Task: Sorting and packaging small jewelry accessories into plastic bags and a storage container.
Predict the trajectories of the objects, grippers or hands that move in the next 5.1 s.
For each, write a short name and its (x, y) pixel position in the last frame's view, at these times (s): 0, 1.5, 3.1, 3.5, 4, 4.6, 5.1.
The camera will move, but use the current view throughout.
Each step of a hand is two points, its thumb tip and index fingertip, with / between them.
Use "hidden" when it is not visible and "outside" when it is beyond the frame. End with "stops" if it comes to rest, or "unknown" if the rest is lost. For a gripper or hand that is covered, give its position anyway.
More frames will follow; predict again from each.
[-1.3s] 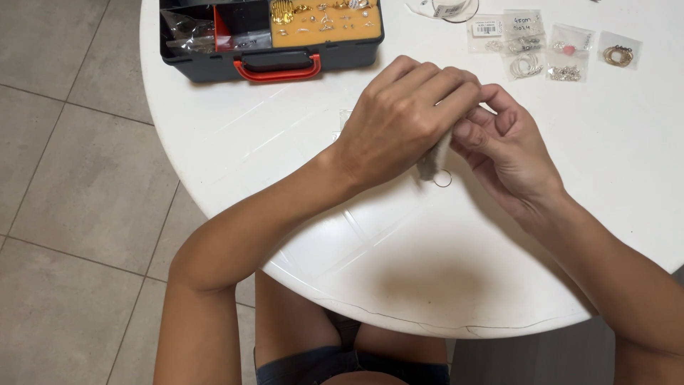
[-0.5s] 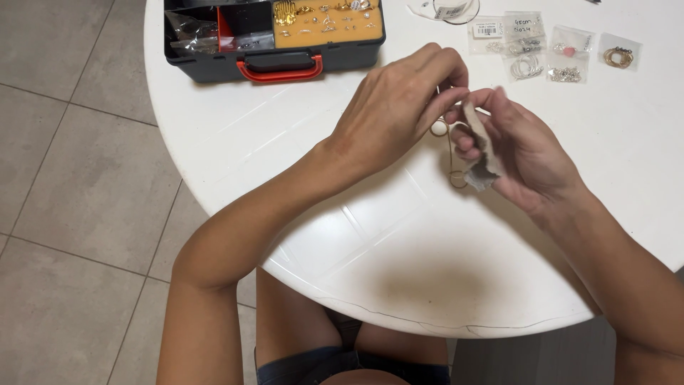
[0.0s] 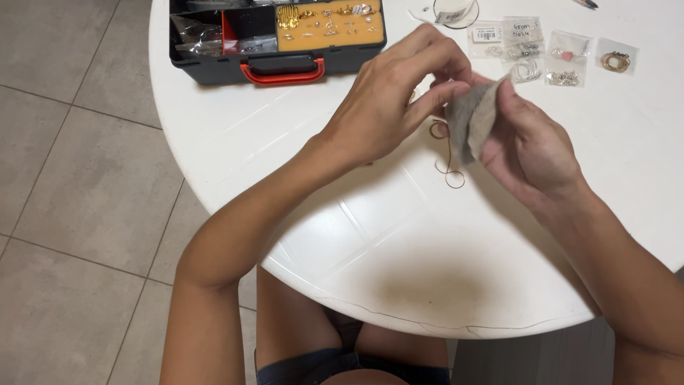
gray polishing cloth: (473, 120) (469, 117) (559, 76) (576, 77) (579, 78) stops
thin gold chain: (447, 152) (448, 153) (444, 66) (462, 78) (451, 80) (477, 101) (454, 131)
left hand: (464, 86)/(460, 84) (472, 93)/(467, 91) outside (451, 61)/(443, 59) (436, 99)/(429, 102) (476, 121)/(479, 113) (448, 126)/(445, 116)
right hand: (505, 78)/(438, 84) (475, 116)/(466, 110) (556, 71)/(563, 61) (581, 64)/(599, 59) (516, 82)/(516, 84) (481, 95)/(479, 86) (516, 126)/(524, 116)

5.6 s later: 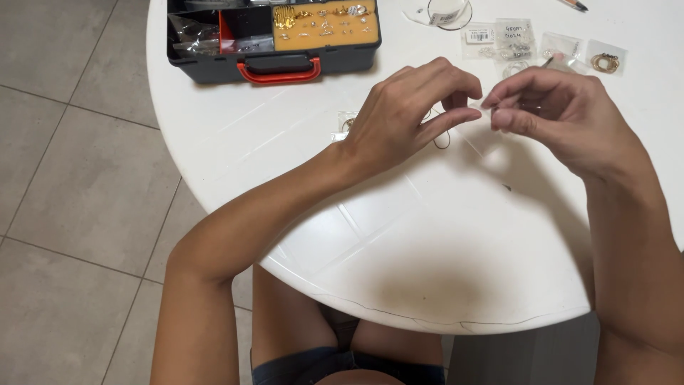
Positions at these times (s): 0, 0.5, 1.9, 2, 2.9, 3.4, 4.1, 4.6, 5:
thin gold chain: (440, 135) hidden (436, 118) (448, 120) (497, 97) (468, 77) (476, 123) (495, 108) (518, 111)
small clear labeled zip bag: (481, 110) (490, 133) hidden hidden (330, 93) stops
left hand: (480, 111)/(471, 97) (476, 142)/(478, 127) (351, 92)/(349, 101) (326, 88)/(334, 104) (469, 137)/(483, 110) (461, 90)/(464, 97) (472, 105)/(471, 110) (473, 114)/(476, 116) (478, 118)/(486, 121)
right hand: (495, 121)/(495, 103) (524, 71)/(527, 74) (461, 133)/(458, 135) (481, 136)/(479, 140) (597, 45)/(607, 30) (628, 42)/(608, 41) (496, 97)/(490, 110) (528, 78)/(524, 104) (612, 15)/(585, 41)

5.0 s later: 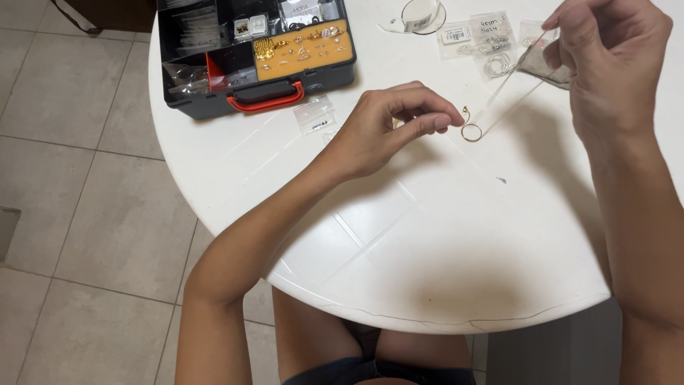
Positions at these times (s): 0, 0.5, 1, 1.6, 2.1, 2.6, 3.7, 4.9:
thin gold chain: (494, 107) (492, 121) (490, 129) (493, 102) (482, 117) (451, 88) (435, 66) (434, 68)
left hand: (449, 121)/(460, 123) (443, 110)/(478, 110) (459, 126)/(450, 107) (459, 131)/(489, 134) (454, 118)/(464, 105) (438, 106)/(459, 88) (432, 95)/(444, 78) (430, 92)/(442, 79)
right hand: (570, 2)/(554, 29) (503, 54)/(509, 64) (506, 60)/(508, 69) (531, 29)/(534, 44) (509, 40)/(511, 48) (455, 132)/(461, 142) (453, 130)/(449, 145) (430, 149)/(431, 156)

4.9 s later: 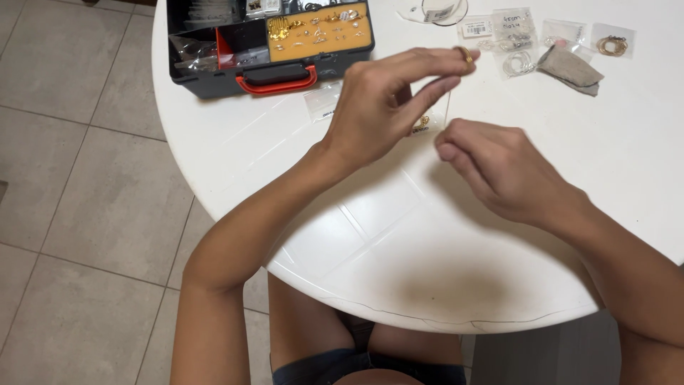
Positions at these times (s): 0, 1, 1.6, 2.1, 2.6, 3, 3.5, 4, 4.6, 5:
thin gold chain: (463, 60) (471, 79) (445, 71) (461, 104) (482, 84) (489, 82) (478, 101) (458, 112) (436, 143) (449, 114)
small clear labeled zip bag: (322, 103) (322, 103) (322, 103) (322, 103) (322, 103) (333, 104) (379, 60) (468, 89) (462, 80) (469, 78)
left hand: (457, 84)/(472, 71) (442, 94)/(474, 86) (436, 81)/(434, 76) (459, 106)/(455, 112) (446, 67)/(461, 61) (316, 90)/(322, 92) (346, 45)/(360, 49) (451, 78)/(453, 74) (453, 86)/(438, 80) (450, 84)/(438, 83)
right hand: (449, 145)/(449, 151) (468, 107)/(460, 122) (466, 136)/(448, 117) (450, 107)/(464, 92) (475, 74)/(494, 75) (481, 68)/(500, 72) (469, 95)/(483, 93) (461, 112)/(469, 99) (435, 148)/(444, 140) (450, 114)/(455, 112)

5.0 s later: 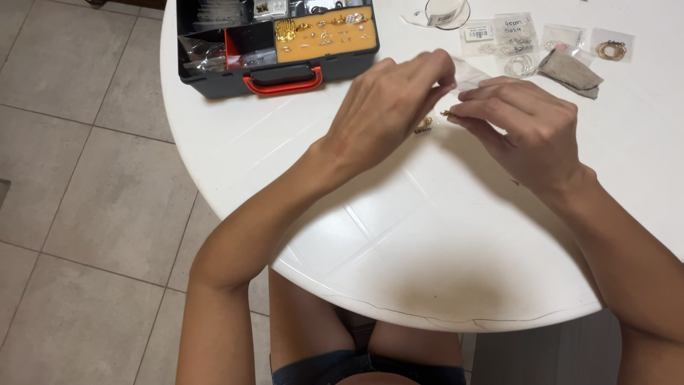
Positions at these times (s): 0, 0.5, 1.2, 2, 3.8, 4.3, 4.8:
thin gold chain: (449, 113) (498, 84) (498, 87) (498, 89) (676, 29) (608, 67) (608, 67)
small clear labeled zip bag: (468, 77) (458, 113) (465, 90) (486, 63) (676, 28) (609, 63) (609, 63)
small clear labeled zip bag: (424, 126) (424, 126) (424, 126) (424, 126) (424, 126) (424, 126) (429, 110)
left hand: (450, 84)/(438, 82) (461, 114)/(458, 85) (461, 95)/(461, 77) (470, 99)/(442, 55) (435, 51)/(436, 51) (419, 96)/(408, 77) (412, 108)/(411, 95)
right hand: (450, 113)/(454, 111) (496, 75)/(515, 80) (515, 59)/(503, 39) (510, 69)/(494, 76) outside (666, 15)/(662, 12) (468, 94)/(467, 74)

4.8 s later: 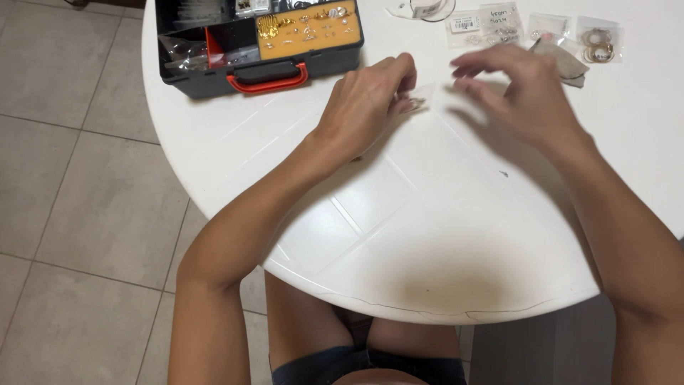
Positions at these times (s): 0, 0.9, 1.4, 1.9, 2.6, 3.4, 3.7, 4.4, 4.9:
coiled gold chain: (414, 104) (445, 61) (444, 71) (470, 75) (470, 88) (471, 102) (476, 90) (457, 100) (431, 99)
small clear labeled zip bag: (418, 101) (445, 61) (445, 70) (457, 76) (446, 87) (465, 102) (468, 87) (466, 78) (462, 86)
left hand: (402, 100)/(400, 87) (420, 56)/(424, 56) (432, 70)/(432, 73) (434, 77)/(412, 82) (432, 80)/(429, 81) (447, 123)/(446, 116) (441, 96)/(440, 87) (439, 81)/(437, 80) (436, 74)/(436, 73)
right hand: (458, 84)/(456, 64) (457, 67)/(462, 62) (455, 66)/(463, 71) (472, 53)/(485, 50) (454, 74)/(459, 83) (464, 69)/(473, 84) (482, 63)/(492, 69) (498, 50)/(513, 53) (470, 69)/(495, 64)

